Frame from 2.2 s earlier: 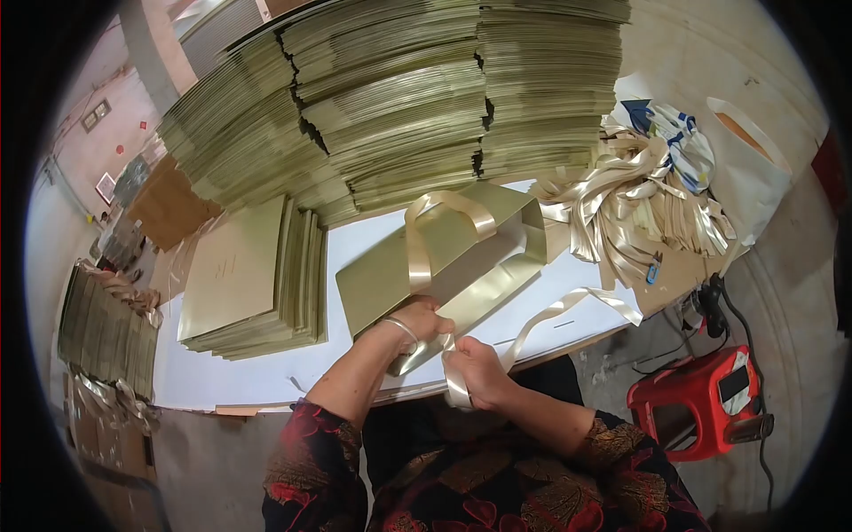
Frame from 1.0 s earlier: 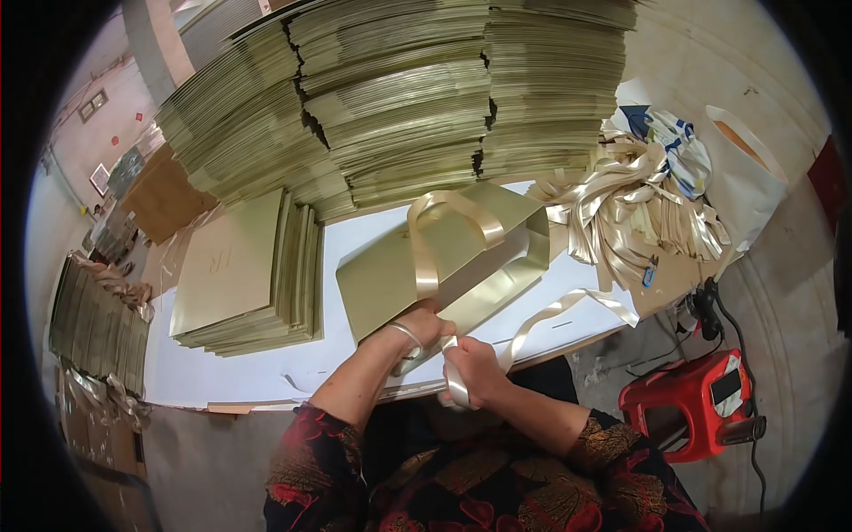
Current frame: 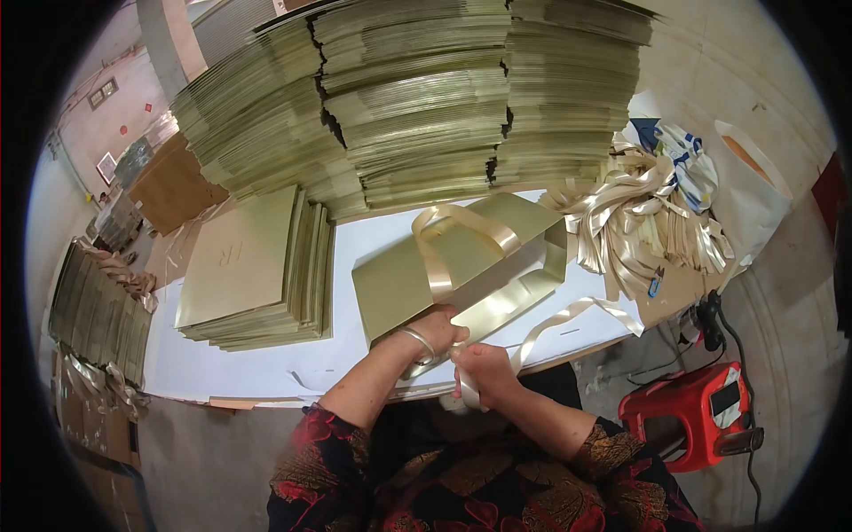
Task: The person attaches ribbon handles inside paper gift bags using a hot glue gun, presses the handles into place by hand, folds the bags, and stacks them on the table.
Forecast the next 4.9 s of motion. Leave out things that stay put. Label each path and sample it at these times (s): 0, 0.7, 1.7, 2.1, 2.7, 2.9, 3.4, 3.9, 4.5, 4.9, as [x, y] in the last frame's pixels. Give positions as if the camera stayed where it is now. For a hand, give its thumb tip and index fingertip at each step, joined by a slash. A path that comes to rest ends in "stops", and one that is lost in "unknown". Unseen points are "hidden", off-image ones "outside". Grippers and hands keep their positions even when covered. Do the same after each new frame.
gold paper gift bag with ribbon handle: [458, 270] [418, 257] [419, 259] [419, 256] [417, 255] [417, 255] [417, 258] [419, 255] [414, 256] [417, 263]
champagne satin ribbon: [530, 340] [503, 393] [476, 402] [473, 401] [474, 394] [467, 397] [467, 400] [464, 416] [472, 395] [477, 397]
left hand: [465, 334]/[447, 312] [415, 322]/[408, 309] [460, 290]/[456, 275] [459, 290]/[455, 284] [460, 292]/[452, 287] [460, 290]/[452, 284] [460, 289]/[454, 276] [455, 286]/[457, 278] [387, 321]/[377, 309] [395, 339]/[386, 323]
right hand: [453, 349]/[455, 363] [606, 461]/[605, 457] [472, 312]/[480, 310] [470, 305]/[477, 290] [463, 301]/[473, 295] [457, 312]/[471, 300] [468, 342]/[467, 320] [470, 343]/[462, 325] [465, 288]/[467, 275] [472, 306]/[480, 294]

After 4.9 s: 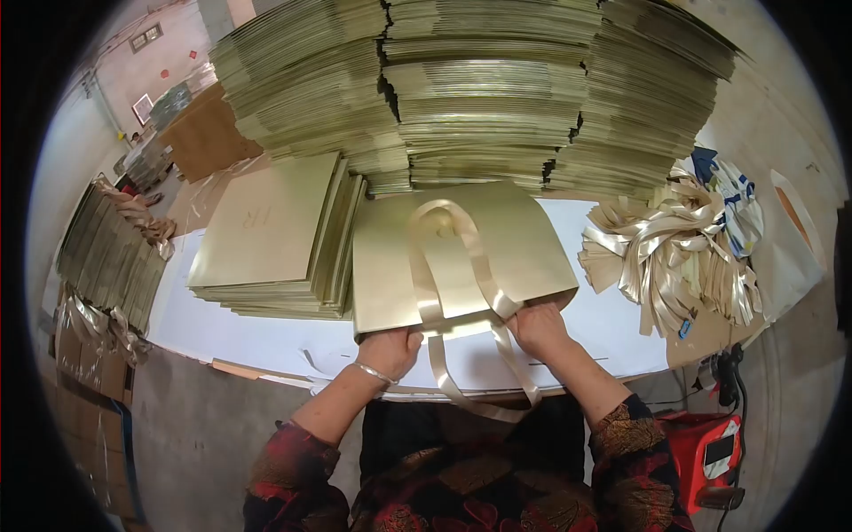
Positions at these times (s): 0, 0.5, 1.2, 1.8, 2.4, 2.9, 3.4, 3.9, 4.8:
black and red hot glue gun: [726, 378] [726, 378] [726, 378] [726, 378] [726, 378] [724, 378] [723, 378] [732, 368] [569, 359]
left hand: [421, 336]/[414, 317] [415, 335]/[417, 333] [485, 325]/[488, 316] [496, 343]/[510, 329] [504, 339]/[514, 325] [508, 347]/[510, 334] [515, 348]/[507, 311] [512, 345]/[511, 320] [504, 327]/[503, 329]
right hand: [507, 315]/[517, 303] [530, 313]/[532, 309] [528, 340]/[530, 336] [486, 365]/[469, 351] [477, 146]/[486, 160] [648, 272]/[664, 284] [715, 374]/[713, 380] [720, 401]/[723, 375] [561, 402]/[564, 387]

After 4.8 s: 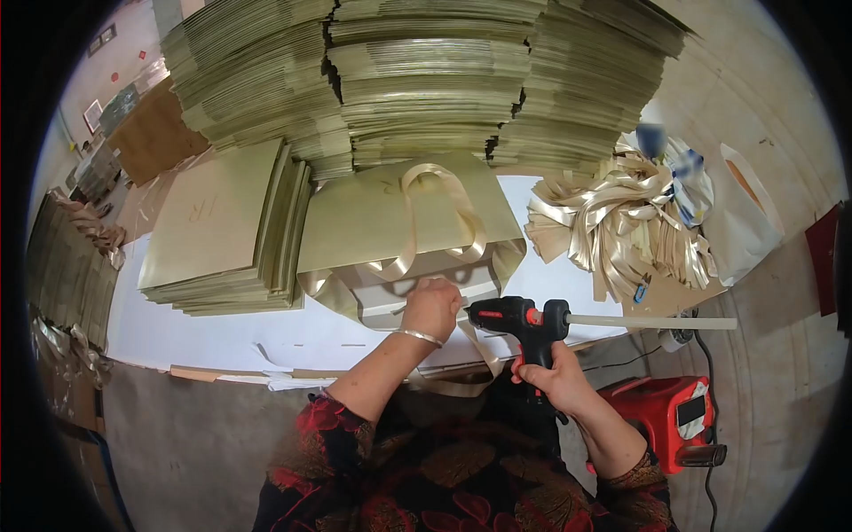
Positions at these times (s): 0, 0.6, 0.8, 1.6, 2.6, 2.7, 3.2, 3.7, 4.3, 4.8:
gold paper gift bag with ribbon handle: [410, 237] [410, 235] [414, 237] [404, 231] [408, 223] [409, 221] [394, 217] [417, 219] stops
black and red hot glue gun: [524, 327] [527, 329] [511, 330] [463, 327] [461, 321] [459, 323] [476, 337] [469, 325] [459, 322] [459, 320]
left hand: [456, 301]/[454, 303] [390, 339]/[398, 329] [387, 357]/[396, 343] [381, 357]/[391, 342] [357, 305]/[312, 255] [360, 308]/[314, 256] [448, 307]/[469, 250] [450, 166]/[451, 149] [289, 186]/[289, 177] [364, 297]/[304, 227]
right hand: [522, 370]/[523, 355] [526, 371]/[529, 358] [514, 375]/[514, 359] [477, 367]/[472, 352] [479, 368]/[473, 340] [474, 370]/[470, 343] [467, 373]/[468, 354] [474, 370]/[472, 357] stops

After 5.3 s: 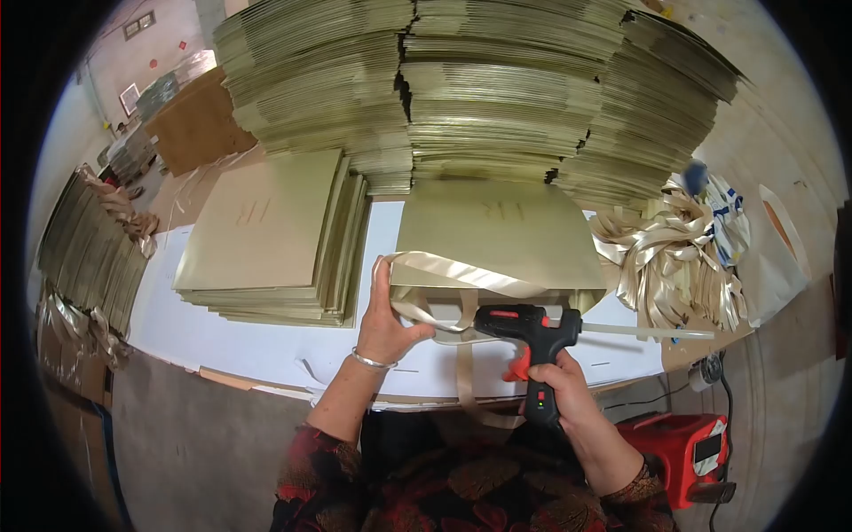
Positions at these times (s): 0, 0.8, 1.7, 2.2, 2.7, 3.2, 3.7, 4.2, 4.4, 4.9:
gold paper gift bag with ribbon handle: [495, 250] [499, 249] [504, 252] [505, 256] [497, 255] [499, 247] [501, 250] [491, 310] [495, 314] [486, 321]
black and red hot glue gun: [534, 332] [522, 320] [681, 334] [736, 371] [717, 372] stops
left hand: [432, 332]/[384, 260] [431, 340]/[391, 262] [445, 323]/[402, 265] [400, 273]/[383, 237] [446, 195]/[444, 151] [558, 360]/[574, 321] [490, 350]/[478, 311] [571, 428]/[575, 379] [537, 430]/[538, 386] [406, 420]/[409, 389]
right hand: [533, 373]/[524, 356] [510, 357]/[515, 344] [683, 381]/[676, 359] [729, 385]/[734, 379] [640, 347]/[654, 325] [573, 310]/[583, 314] [579, 311]/[583, 312] [587, 368]/[592, 356] [586, 374]/[593, 356] [582, 383]/[594, 363]

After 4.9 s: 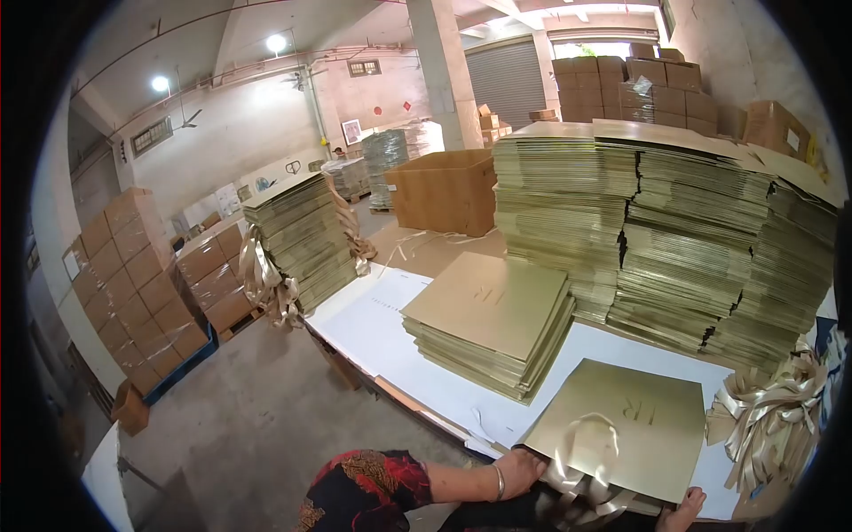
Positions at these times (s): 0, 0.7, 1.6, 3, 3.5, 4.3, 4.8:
gold paper gift bag with ribbon handle: [623, 431] [627, 434] [424, 319] [381, 321] [374, 319] [388, 314] [398, 328]
champagne satin ribbon: hidden hidden hidden [380, 384] [352, 382] [373, 378] [394, 373]
gold paper gift bag without handles: [486, 305] [486, 305] hidden [594, 391] [641, 429] [641, 429] [639, 414]
left hand: [525, 485]/[542, 463] [557, 392]/[550, 414] [381, 411]/[393, 395] [361, 329]/[337, 323] [409, 357]/[397, 341] [402, 357]/[391, 339] [628, 497]/[652, 476]
right hand: [667, 505]/[683, 491] [688, 450]/[682, 459] [488, 391]/[490, 397] [642, 470]/[653, 446] [622, 500]/[640, 473] [632, 487]/[641, 468] [640, 456]/[647, 455]

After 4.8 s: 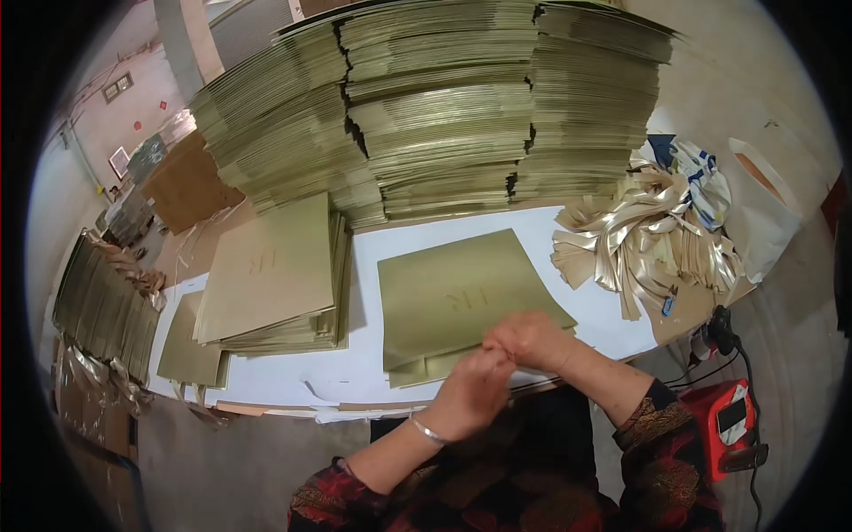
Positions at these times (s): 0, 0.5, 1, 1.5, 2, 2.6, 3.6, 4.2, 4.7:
gold paper gift bag without handles: [463, 301] [474, 288] [452, 277] stops
bunch of champagne satin ribbons: [634, 239] [634, 239] [634, 239] [634, 239] [634, 239] [628, 238] [635, 219] [646, 220] [654, 228]
left hand: [506, 396]/[518, 365] [464, 312]/[465, 315] [431, 333]/[408, 318] [436, 358]/[428, 324] [448, 351]/[433, 320] stops
right hand: [490, 347]/[498, 341] [473, 362]/[471, 353] [528, 317]/[522, 304] [643, 295]/[644, 286] [569, 310]/[567, 304] [665, 232]/[659, 243] [666, 172]/[683, 159] [684, 222]/[687, 212] [664, 320]/[659, 313]

